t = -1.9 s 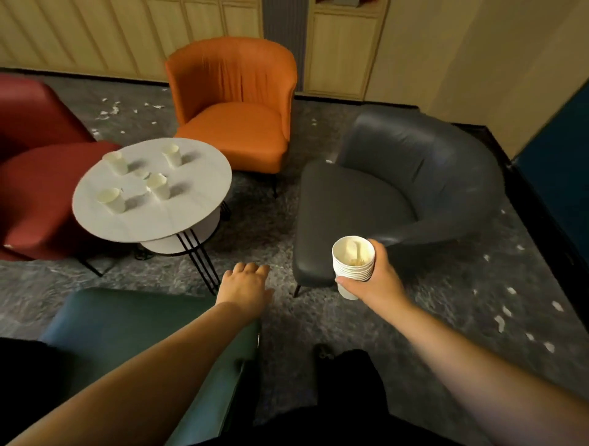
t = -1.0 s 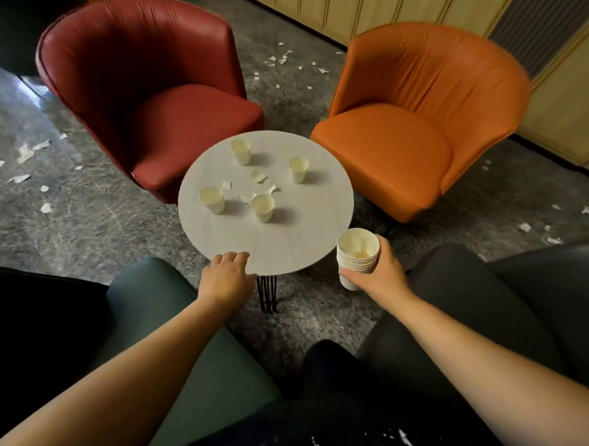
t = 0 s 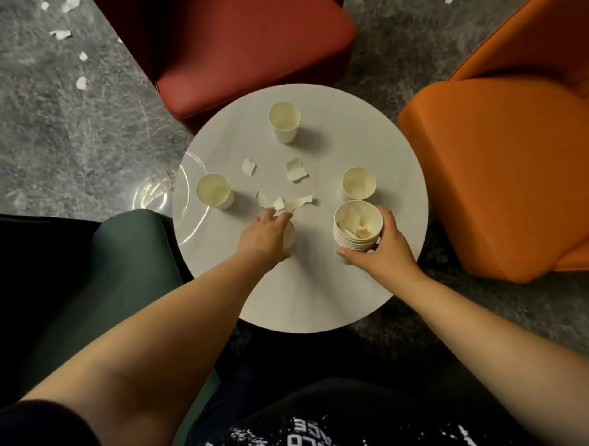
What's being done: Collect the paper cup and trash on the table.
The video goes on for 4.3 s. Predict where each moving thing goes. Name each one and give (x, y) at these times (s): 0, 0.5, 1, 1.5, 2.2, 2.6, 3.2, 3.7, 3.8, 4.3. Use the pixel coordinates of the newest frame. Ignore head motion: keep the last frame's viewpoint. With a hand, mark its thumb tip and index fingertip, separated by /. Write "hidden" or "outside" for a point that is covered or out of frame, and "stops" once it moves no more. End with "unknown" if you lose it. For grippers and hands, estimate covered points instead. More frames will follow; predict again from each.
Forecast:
stack of white paper cups: (358, 228) (315, 208) (306, 203) (334, 206) (362, 230) (389, 229) (372, 181) (363, 187) (362, 187) (350, 186)
white paper cup: (286, 235) (218, 179) (225, 187) (283, 108) (361, 167) (362, 192) hidden hidden hidden hidden
left hand: (288, 254)/(287, 214) (228, 191)/(204, 144) (233, 201)/(226, 163) (289, 130)/(282, 85) (364, 192)/(371, 145) (352, 217)/(372, 160) (274, 199)/(267, 167) (272, 203)/(268, 192) (272, 202)/(267, 194) (273, 196)/(266, 195)
right hand: (336, 251)/(363, 207) (295, 231)/(319, 192) (283, 222)/(314, 189) (308, 225)/(343, 194) (334, 245)/(369, 219) (359, 241)/(397, 216) (345, 196)/(383, 168) (339, 203)/(373, 175) (339, 203)/(372, 175) (327, 203)/(358, 174)

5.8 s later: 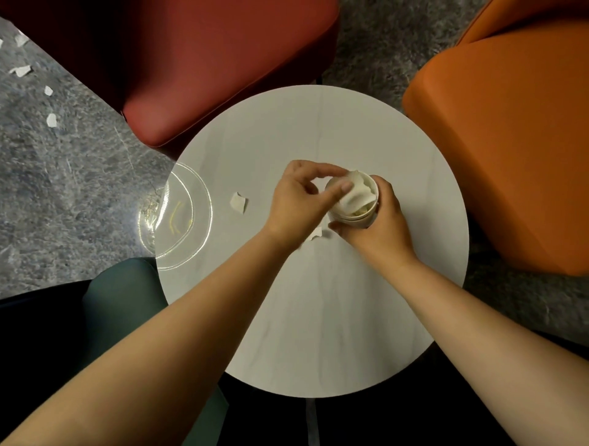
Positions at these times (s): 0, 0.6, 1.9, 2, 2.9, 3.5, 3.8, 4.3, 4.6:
stack of white paper cups: (354, 200) (353, 203) (357, 207) (358, 207) (360, 206) (364, 213) (361, 215) (377, 218) (409, 249)
long paper strip: (316, 234) (316, 234) (307, 229) (303, 236) (316, 191) (360, 204) (356, 208) (382, 221) (418, 259)
left hand: (345, 180)/(346, 176) (241, 198)/(236, 199) (276, 238)/(270, 238) (285, 229)/(278, 233) (320, 185)/(314, 198) (353, 192)/(346, 185) (352, 206)/(342, 184) (365, 209)/(369, 204) (399, 229)/(390, 219)
right hand: (328, 224)/(358, 179) (330, 231)/(363, 184) (334, 234)/(367, 188) (335, 235)/(368, 188) (336, 234)/(369, 187) (337, 233)/(364, 189) (337, 240)/(361, 197) (353, 247)/(382, 197) (380, 283)/(409, 217)

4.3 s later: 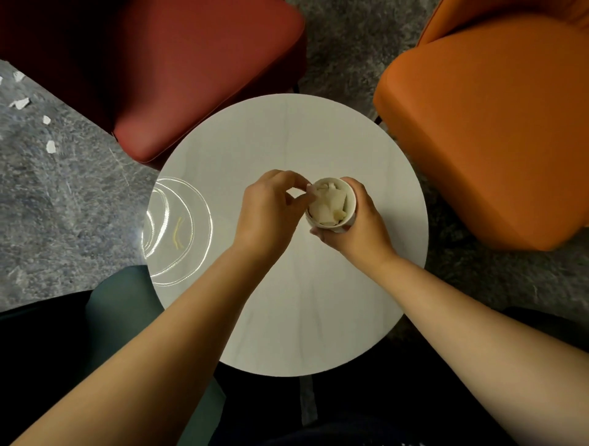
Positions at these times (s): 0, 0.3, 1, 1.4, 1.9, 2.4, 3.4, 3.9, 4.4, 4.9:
stack of white paper cups: (330, 204) (348, 225) (406, 203) (505, 76) (492, 36) outside outside outside outside outside
long paper strip: (321, 202) (341, 227) (408, 195) (527, 49) (501, 9) outside outside outside outside outside
left hand: (312, 195)/(313, 190) (330, 207)/(326, 200) (405, 179)/(395, 152) (495, 51)/(460, 42) (469, 4)/(447, 8) outside outside outside outside outside
right hand: (312, 231)/(333, 186) (326, 256)/(346, 198) (388, 238)/(406, 167) (488, 135)/(471, 49) (483, 92)/(468, 12) outside outside outside outside outside

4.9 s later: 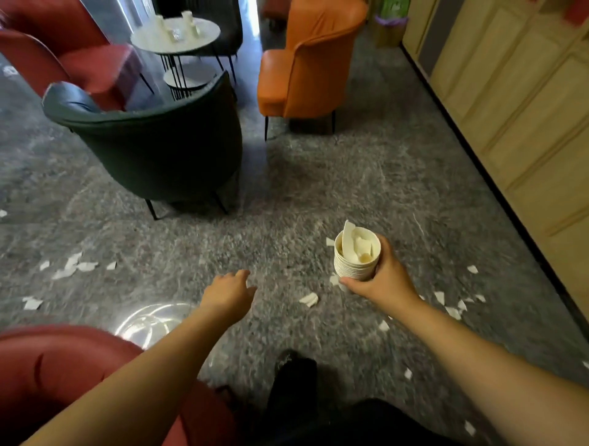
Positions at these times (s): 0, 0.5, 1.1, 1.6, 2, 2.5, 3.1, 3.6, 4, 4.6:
stack of white paper cups: (356, 255) (328, 147) (313, 55) (282, 19) (261, 4) outside outside outside outside (203, 3)
long paper strip: (349, 240) (324, 134) (309, 47) (277, 13) outside outside outside outside outside (200, 2)
white paper cup: hidden (169, 33) (169, 33) (169, 33) (169, 33) (169, 33) (169, 33) (171, 35) (184, 7) (186, 10)
left hand: (255, 282)/(246, 269) (249, 176)/(244, 171) (265, 90)/(259, 91) (247, 53)/(242, 55) (228, 33)/(223, 35) (201, 16)/(196, 19) (169, 19)/(160, 14) (173, 37)/(170, 33) (188, 10)/(178, 3) (192, 12)/(182, 6)
right hand: (338, 282)/(360, 237) (313, 159)/(331, 132) (305, 65)/(313, 45) (275, 28)/(283, 12) (257, 12)/(262, 0) outside outside (193, 3)/outside (195, 2)/outside (201, 6)/(204, 2)

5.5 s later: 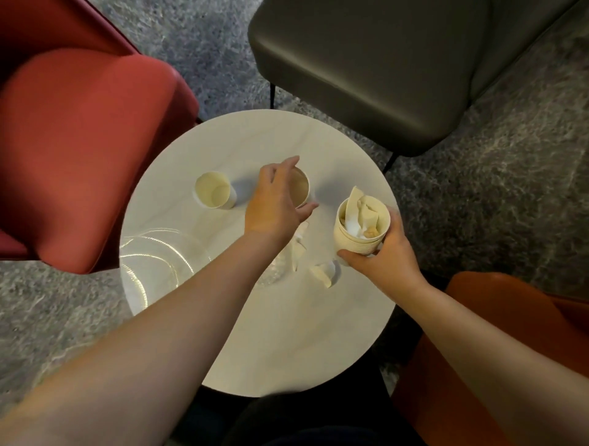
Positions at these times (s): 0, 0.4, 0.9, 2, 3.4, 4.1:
stack of white paper cups: (361, 225) (319, 212) (317, 207) (224, 196) (359, 213) (369, 230)
long paper strip: (353, 209) (310, 194) (310, 188) hidden hidden hidden
white paper cup: (296, 187) (194, 185) (228, 202) hidden hidden hidden
small paper scrap: (301, 230) (301, 230) (301, 230) hidden (317, 191) hidden
left hand: (310, 198)/(288, 152) (223, 195)/(185, 156) (251, 228)/(213, 169) (202, 175)/(213, 174) (314, 187)/(321, 185) (302, 253)/(296, 234)
right hand: (333, 254)/(365, 204) (297, 240)/(327, 188) (292, 238)/(325, 185) (218, 225)/(223, 185) (340, 241)/(363, 201) (347, 257)/(377, 218)

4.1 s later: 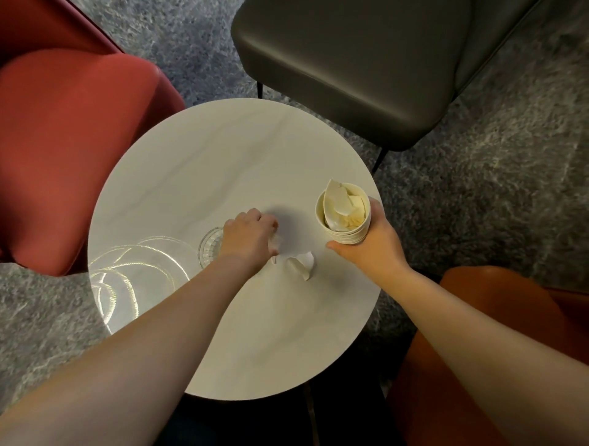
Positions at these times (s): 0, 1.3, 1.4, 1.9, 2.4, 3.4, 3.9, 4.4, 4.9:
stack of white paper cups: (343, 213) (338, 248) (316, 265) (150, 385) outside outside outside outside outside
narrow paper scrap: (274, 248) (281, 232) (283, 253) (49, 434) outside outside outside hidden hidden
rounded paper scrap: (302, 265) (306, 224) (309, 255) outside outside outside outside outside outside
left hand: (279, 244)/(273, 225) (293, 234)/(294, 222) (291, 261)/(290, 245) outside/(52, 423) outside outside outside outside outside
right hand: (322, 244)/(350, 199) (317, 283)/(339, 234) (300, 298)/(314, 247) (150, 438)/(125, 372) outside outside outside outside outside

